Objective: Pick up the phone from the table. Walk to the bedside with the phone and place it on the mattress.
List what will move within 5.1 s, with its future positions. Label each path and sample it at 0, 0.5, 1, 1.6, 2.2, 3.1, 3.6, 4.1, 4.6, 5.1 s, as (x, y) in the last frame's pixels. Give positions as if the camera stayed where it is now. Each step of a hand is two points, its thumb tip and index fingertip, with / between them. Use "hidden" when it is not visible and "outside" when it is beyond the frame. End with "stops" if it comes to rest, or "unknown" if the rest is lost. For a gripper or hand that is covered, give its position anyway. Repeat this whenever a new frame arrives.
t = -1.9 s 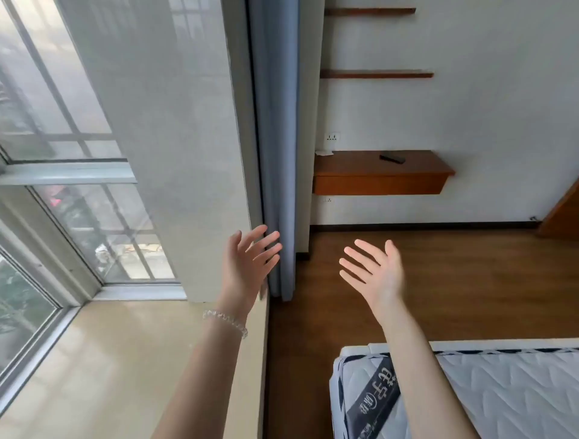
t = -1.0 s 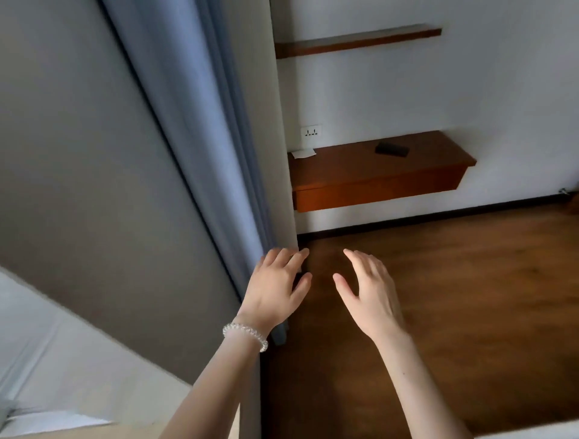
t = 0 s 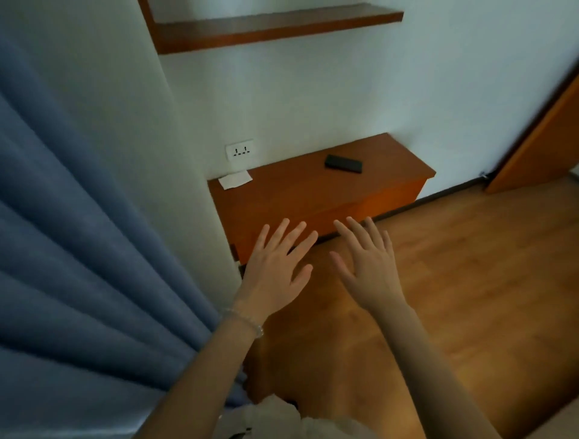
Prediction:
black smartphone: (344, 164) (344, 164) (344, 164) (344, 164) (340, 163) (459, 152) (531, 180) outside outside outside
left hand: (314, 262)/(315, 232) (348, 191)/(346, 174) (365, 148)/(360, 135) (329, 140)/(327, 130) (320, 142)/(320, 132) (431, 137)/(439, 125) (498, 155)/(513, 144) (555, 129)/(573, 120) outside outside
right hand: (330, 249)/(336, 221) (365, 186)/(368, 169) (384, 145)/(383, 132) (341, 154)/(342, 138) (339, 169)/(341, 158) (446, 155)/(463, 147) (515, 184)/(542, 168) (568, 158)/outside outside outside

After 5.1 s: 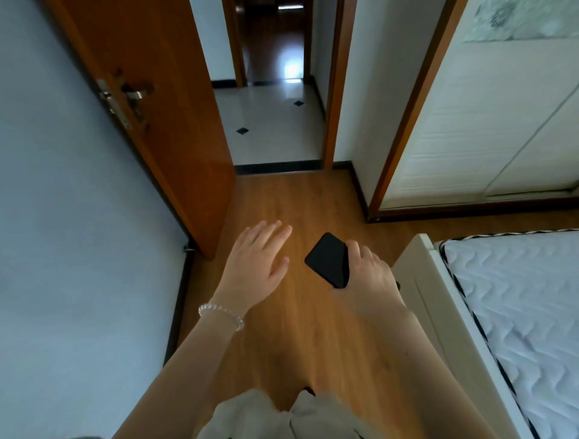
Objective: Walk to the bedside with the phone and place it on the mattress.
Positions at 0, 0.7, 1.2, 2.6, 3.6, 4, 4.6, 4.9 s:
black smartphone: (343, 268) (364, 163) (407, 134) (564, 112) outside outside outside outside
left hand: (285, 255)/(287, 227) (332, 143)/(339, 126) (385, 111)/(395, 102) (553, 88)/(570, 83) outside outside outside outside
right hand: (331, 282)/(344, 246) (353, 169)/(370, 144) (392, 137)/(416, 122) (545, 117)/(578, 114) outside outside outside outside

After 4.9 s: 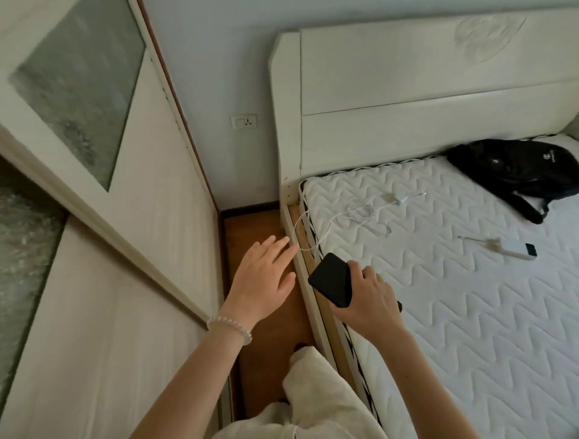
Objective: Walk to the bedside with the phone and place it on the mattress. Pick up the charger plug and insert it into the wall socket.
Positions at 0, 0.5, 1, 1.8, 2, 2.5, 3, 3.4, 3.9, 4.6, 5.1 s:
black smartphone: (347, 288) (353, 173) (377, 138) (389, 138) (399, 155) (409, 205) (405, 231) (404, 231) (401, 205) stops
white charger plug: (394, 197) (394, 197) (394, 197) (394, 197) (394, 197) (394, 197) (394, 197) (394, 197) (394, 197) (398, 195) (389, 163)
white charging cable: (356, 213) (356, 213) (356, 213) (356, 213) (356, 213) (356, 213) (356, 213) (356, 213) (356, 213) (356, 213) (361, 190)
left hand: (294, 270)/(296, 242) (307, 176)/(311, 159) (341, 145)/(348, 133) (375, 149)/(390, 146) (387, 162)/(400, 159) (400, 203)/(412, 202) (397, 224)/(408, 221) (395, 225)/(406, 222) (396, 207)/(405, 203) (374, 186)/(381, 181) (369, 164)/(374, 161)
right hand: (327, 299)/(344, 263) (340, 210)/(354, 189) (364, 183)/(383, 166) (375, 184)/(403, 181) (381, 196)/(407, 195) (391, 234)/(411, 233) (390, 252)/(406, 251) (390, 252)/(407, 252) (399, 217)/(416, 216) (391, 194)/(399, 202) (391, 163)/(388, 163)

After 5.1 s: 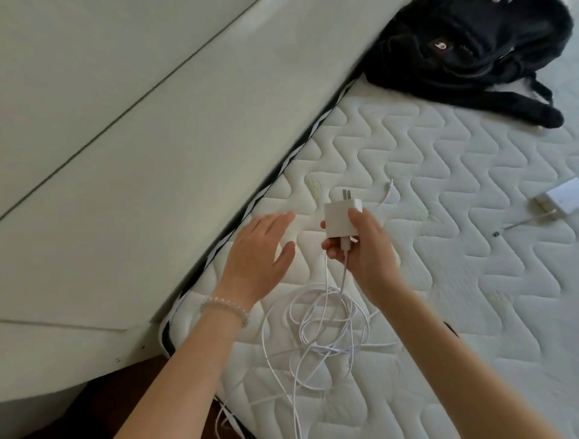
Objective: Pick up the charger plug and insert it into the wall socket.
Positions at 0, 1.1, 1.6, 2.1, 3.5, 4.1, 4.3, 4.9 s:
white charger plug: (343, 218) outside outside outside outside outside outside outside
white charging cable: (321, 324) outside outside (27, 435) (92, 401) (118, 397) (118, 393) (148, 372)
left hand: (291, 239)/(291, 213) outside outside outside outside outside outside outside
right hand: (347, 212)/(335, 211) outside outside outside outside outside outside outside

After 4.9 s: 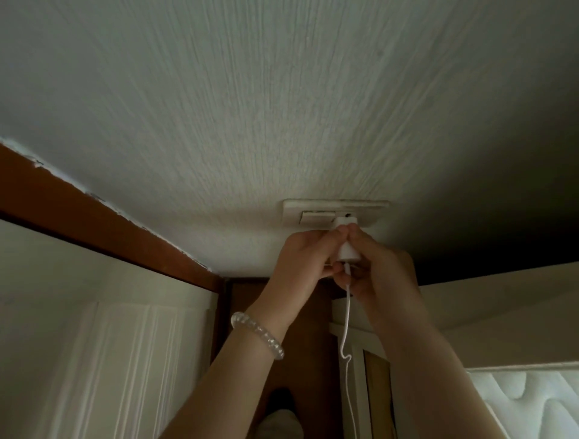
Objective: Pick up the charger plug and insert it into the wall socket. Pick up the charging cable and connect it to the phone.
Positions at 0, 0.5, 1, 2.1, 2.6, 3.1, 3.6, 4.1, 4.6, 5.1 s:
white charger plug: (346, 239) (353, 246) (401, 291) hidden hidden hidden hidden hidden hidden hidden
white charging cable: (345, 353) (330, 340) outside outside outside outside outside outside outside outside
left hand: (342, 228)/(353, 244) (341, 243)/(331, 238) (455, 419)/(436, 357) outside outside outside outside outside outside outside
right hand: (341, 231)/(332, 239) (347, 246)/(339, 253) outside/(457, 377) outside outside outside outside outside outside outside

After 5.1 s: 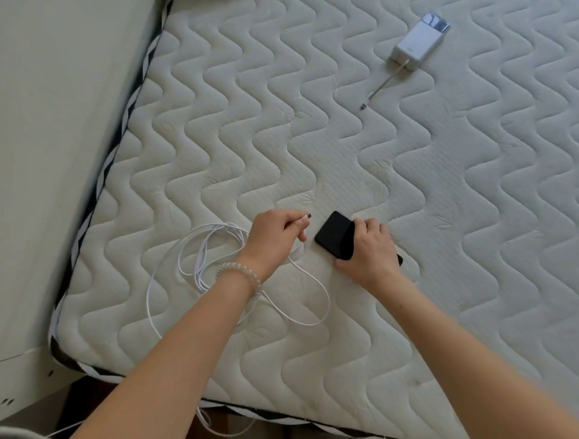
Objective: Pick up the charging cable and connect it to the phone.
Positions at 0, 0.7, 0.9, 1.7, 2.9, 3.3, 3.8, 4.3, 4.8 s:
black smartphone: (351, 243) (364, 250) (366, 243) (377, 231) (373, 236) (369, 231) (323, 230) (261, 235) (162, 208)
white charging cable: (217, 261) (220, 262) (219, 261) (220, 263) (221, 265) (220, 264) (209, 263) (216, 296) (208, 291)
left hand: (305, 217)/(309, 235) (325, 231)/(329, 235) (325, 228)/(329, 232) (331, 234)/(336, 236) (325, 243)/(324, 252) (317, 248)/(315, 256) (305, 236)/(314, 223) (237, 240)/(246, 232) (144, 215)/(153, 209)
right hand: (340, 257)/(355, 228) (353, 270)/(370, 223) (352, 264)/(373, 220) (382, 204)/(372, 223) (375, 211)/(372, 226) (367, 209)/(367, 227) (307, 213)/(327, 222) (280, 236)/(271, 219) (179, 212)/(165, 207)

